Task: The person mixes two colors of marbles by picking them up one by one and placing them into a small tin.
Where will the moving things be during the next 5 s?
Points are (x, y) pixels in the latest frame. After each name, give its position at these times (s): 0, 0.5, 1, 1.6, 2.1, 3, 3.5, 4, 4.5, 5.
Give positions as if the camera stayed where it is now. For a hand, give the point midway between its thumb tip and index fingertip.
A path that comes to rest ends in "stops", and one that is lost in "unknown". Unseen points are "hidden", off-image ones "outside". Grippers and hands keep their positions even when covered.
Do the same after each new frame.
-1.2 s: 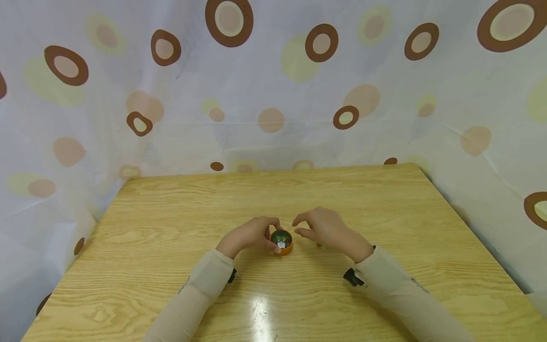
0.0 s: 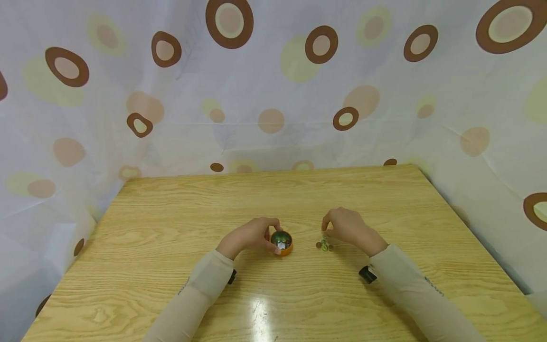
light green glass marble: (324, 235) (326, 235) (320, 231) (305, 229) (289, 234) (283, 236) hidden hidden hidden hidden
right hand: (328, 231) (330, 232) (324, 228) (309, 226) (295, 232) (288, 235) (296, 231) (306, 227) (320, 231) (331, 234)

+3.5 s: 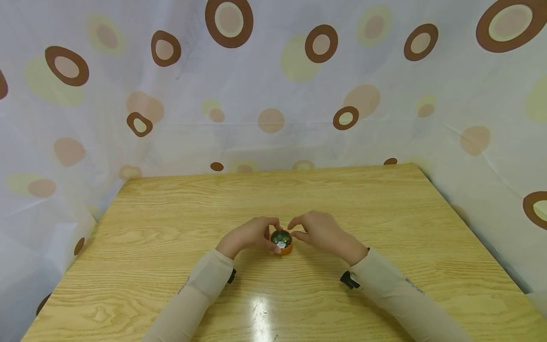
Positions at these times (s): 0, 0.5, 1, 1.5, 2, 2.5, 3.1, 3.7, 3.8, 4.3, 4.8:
green glass marble: hidden hidden hidden (324, 238) (319, 235) (319, 233) (320, 230) (319, 229) (319, 229) (309, 227) (288, 235)
right hand: (296, 230) (306, 226) (320, 231) (330, 233) (326, 231) (322, 230) (329, 226) (322, 226) (322, 226) (312, 225) (294, 233)

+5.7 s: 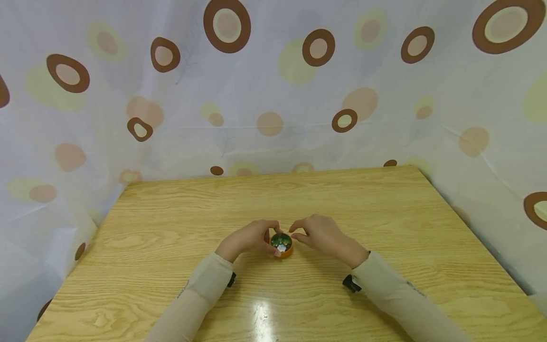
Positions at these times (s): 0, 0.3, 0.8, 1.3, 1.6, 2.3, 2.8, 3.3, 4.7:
dark glass marble: (319, 245) (319, 245) (319, 245) (319, 245) (320, 243) (310, 236) (293, 236) (283, 242) hidden
right hand: (297, 232) (305, 229) (318, 233) (323, 240) (323, 240) (315, 235) (299, 234) (289, 241) (314, 234)

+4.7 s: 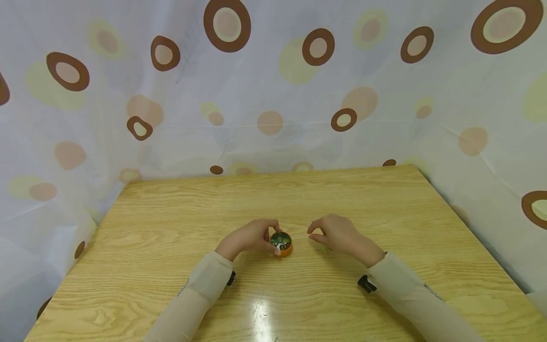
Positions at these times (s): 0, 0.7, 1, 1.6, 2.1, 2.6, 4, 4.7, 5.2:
yellow-green glass marble: hidden (323, 246) (323, 246) (320, 242) (310, 238) (293, 235) hidden hidden hidden
right hand: (313, 233) (327, 242) (328, 243) (324, 241) (314, 235) (298, 233) (297, 232) (326, 239) (333, 242)

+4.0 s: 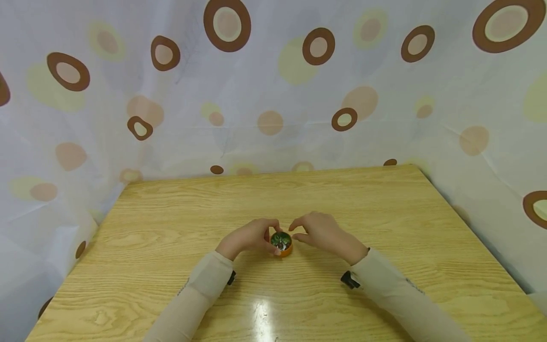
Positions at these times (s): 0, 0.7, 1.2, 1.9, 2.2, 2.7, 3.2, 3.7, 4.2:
dark glass marble: (330, 248) (330, 248) (330, 248) (329, 248) (328, 248) (319, 242) (305, 234) (294, 234) (285, 237)
right hand: (297, 232) (326, 239) (334, 242) (334, 246) (332, 245) (323, 240) (310, 233) (299, 234) (291, 236)

